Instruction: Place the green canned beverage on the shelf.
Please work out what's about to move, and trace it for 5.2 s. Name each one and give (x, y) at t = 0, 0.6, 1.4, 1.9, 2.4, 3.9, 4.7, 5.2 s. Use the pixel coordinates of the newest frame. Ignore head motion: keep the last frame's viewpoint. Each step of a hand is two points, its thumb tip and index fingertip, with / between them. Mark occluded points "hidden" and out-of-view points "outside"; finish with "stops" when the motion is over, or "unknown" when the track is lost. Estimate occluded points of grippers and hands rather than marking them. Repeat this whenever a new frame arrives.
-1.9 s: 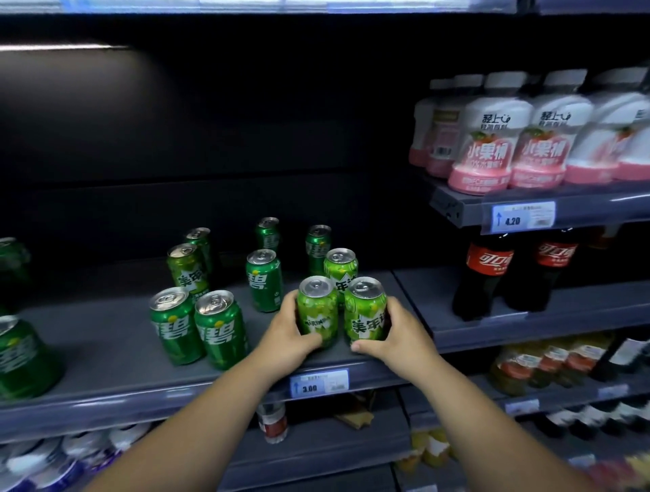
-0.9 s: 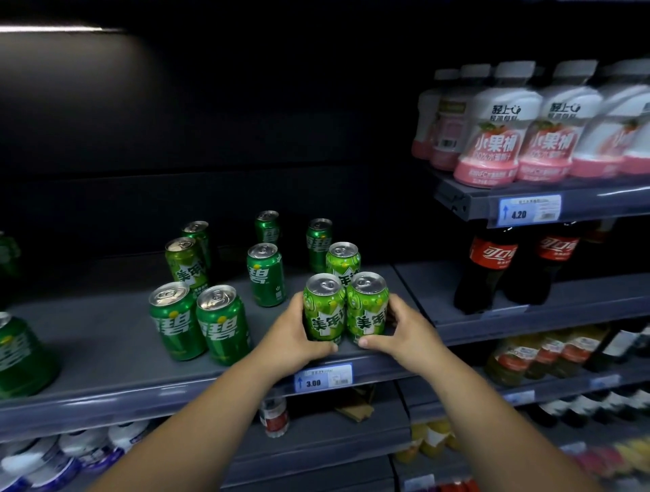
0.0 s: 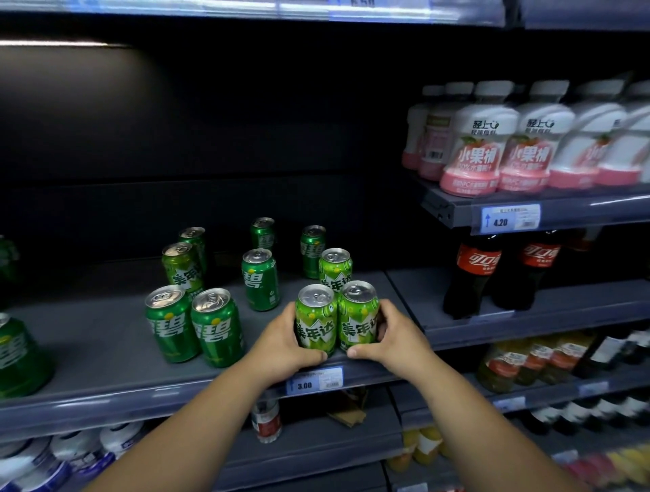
lime green Mirinda can: (335, 271) (335, 271) (335, 271) (344, 277) (346, 282) (346, 282) (345, 275) (345, 274)
lime green Mirinda can: (183, 269) (183, 269) (183, 269) (183, 269) (175, 267) (298, 291) (315, 279) (313, 278)
green Sprite can: (261, 279) (261, 279) (261, 279) (261, 279) (261, 279) (319, 260) stops
left hand: (327, 359)/(314, 310) (329, 357)/(312, 296) (316, 347)/(296, 287) (272, 280)/(272, 255) (175, 268)/(173, 246) (300, 290)/(305, 261) (315, 272)/(316, 267) (311, 272)/(305, 255)
right hand: (344, 357)/(364, 310) (346, 352)/(366, 306) (331, 278)/(330, 249) (337, 272)/(339, 265) (264, 263)/(267, 239) (321, 261)/(319, 248) (343, 274)/(343, 266) (339, 272)/(341, 262)

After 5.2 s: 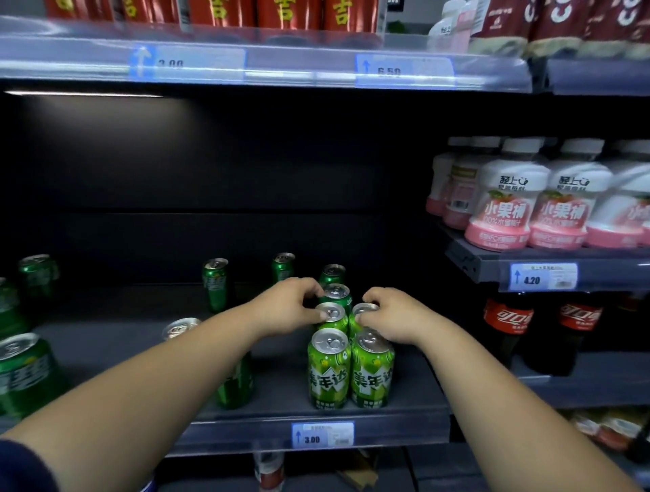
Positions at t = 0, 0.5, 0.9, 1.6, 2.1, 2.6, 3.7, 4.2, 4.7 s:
green Sprite can: (18, 369) (18, 369) (18, 369) (7, 380) (1, 379) (5, 375) stops
green Sprite can: (6, 306) (6, 306) (6, 306) (6, 306) (6, 306) (6, 306) outside (17, 321) (47, 318)
green Sprite can: (40, 277) (40, 277) (40, 277) (40, 277) (40, 277) (40, 277) (41, 274) (71, 302) (92, 312)
left hand: (327, 315)/(323, 297) (186, 322)/(187, 300) outside/(8, 318) outside outside outside outside (3, 310)/(28, 288) (34, 315)/(54, 285)
right hand: (356, 318)/(359, 307) (216, 317)/(222, 278) (31, 347)/(51, 301) outside/(12, 333) outside/(12, 334) outside/(11, 262) (43, 273)/(27, 257) (61, 302)/(66, 272) (79, 315)/(96, 284)

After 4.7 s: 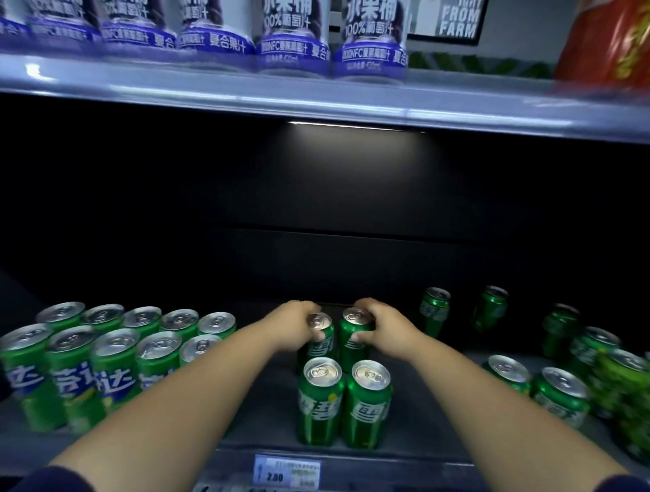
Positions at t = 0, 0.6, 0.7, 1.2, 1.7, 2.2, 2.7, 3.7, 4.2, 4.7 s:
green Sprite can: (506, 377) (506, 377) (506, 377) (506, 377) (506, 377) (506, 377) (506, 377) (491, 398) (426, 403) (396, 405)
green Sprite can: (560, 399) (560, 399) (560, 399) (560, 399) (560, 399) (560, 399) (560, 399) (551, 411) (510, 408) (449, 408)
green Sprite can: (318, 339) (319, 338) (322, 340) (325, 349) (326, 350) (326, 350) (325, 348) (321, 344) stops
green Sprite can: (354, 336) (356, 338) (356, 340) (363, 348) (360, 351) (361, 351) (367, 347) stops
left hand: (323, 337)/(317, 306) (318, 339)/(319, 314) (320, 344)/(322, 319) (314, 357)/(331, 332) (325, 341)/(336, 329) (321, 339)/(334, 330) (377, 351)/(385, 330) (510, 398)/(508, 345) (451, 408)/(454, 357) (414, 415)/(429, 368)
right hand: (351, 339)/(353, 307) (354, 335)/(356, 323) (356, 340)/(356, 327) (365, 347)/(361, 340) (366, 350)/(363, 346) (370, 351)/(367, 351) (406, 358)/(402, 333) (568, 418)/(547, 360) (529, 422)/(510, 376) (474, 420)/(450, 374)

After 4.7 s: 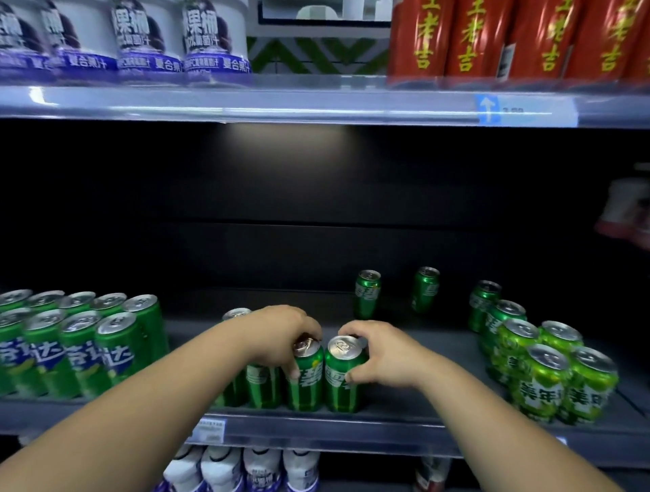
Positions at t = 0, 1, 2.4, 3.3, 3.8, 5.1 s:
green Sprite can: (367, 294) (367, 294) (369, 295) (387, 328) (377, 332) (315, 327)
green Sprite can: (425, 289) (425, 289) (425, 289) (429, 329) (429, 340) (356, 329)
left hand: (297, 376)/(322, 338) (311, 371)/(324, 344) (368, 293)/(385, 267) (396, 326)/(405, 305) (369, 330)/(385, 300) (319, 308)/(323, 314)
right hand: (348, 380)/(337, 342) (338, 375)/(341, 344) (427, 293)/(429, 263) (432, 325)/(434, 299) (439, 346)/(417, 309) (357, 328)/(353, 314)

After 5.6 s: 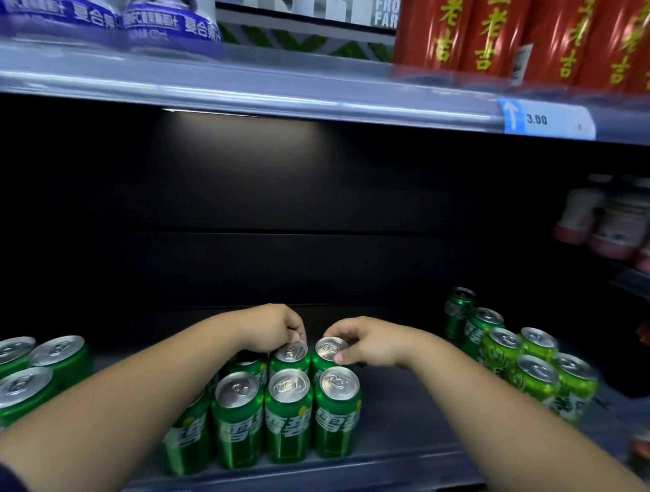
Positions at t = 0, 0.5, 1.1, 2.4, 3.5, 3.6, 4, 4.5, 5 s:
green Sprite can: (481, 330) (481, 330) (481, 330) (479, 330) (436, 391) (430, 409) (420, 406) (395, 415) (385, 414)
green Sprite can: (458, 312) (458, 312) (458, 312) (458, 311) (383, 375) (378, 380) (372, 381) (369, 372) (368, 363)
green Sprite can: (290, 360) (289, 360) (305, 350) stops
left hand: (297, 335)/(302, 347) (297, 337)/(302, 348) (436, 326)/(442, 303) (456, 313)/(468, 292) (389, 373)/(395, 334) (383, 378)/(387, 337) (375, 380)/(382, 339) (372, 343)/(379, 337) (361, 339)/(377, 341)
right hand: (333, 358)/(323, 344) (334, 356)/(324, 346) (510, 340)/(504, 314) (467, 322)/(482, 313) (422, 379)/(418, 337) (423, 361)/(425, 338) (412, 418)/(407, 362) (397, 427)/(393, 375) (378, 422)/(387, 383)

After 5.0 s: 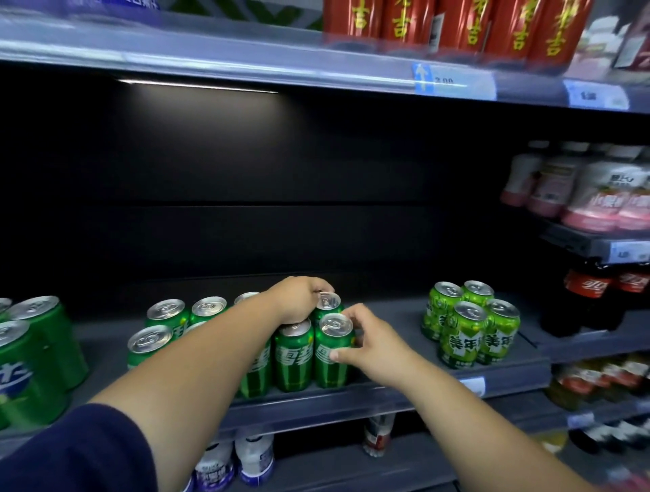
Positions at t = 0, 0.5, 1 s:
left hand: (319, 294)/(335, 295) (315, 293)/(328, 296) (316, 307)/(317, 296)
right hand: (328, 357)/(338, 327) (328, 357)/(340, 328) (329, 349)/(337, 300)

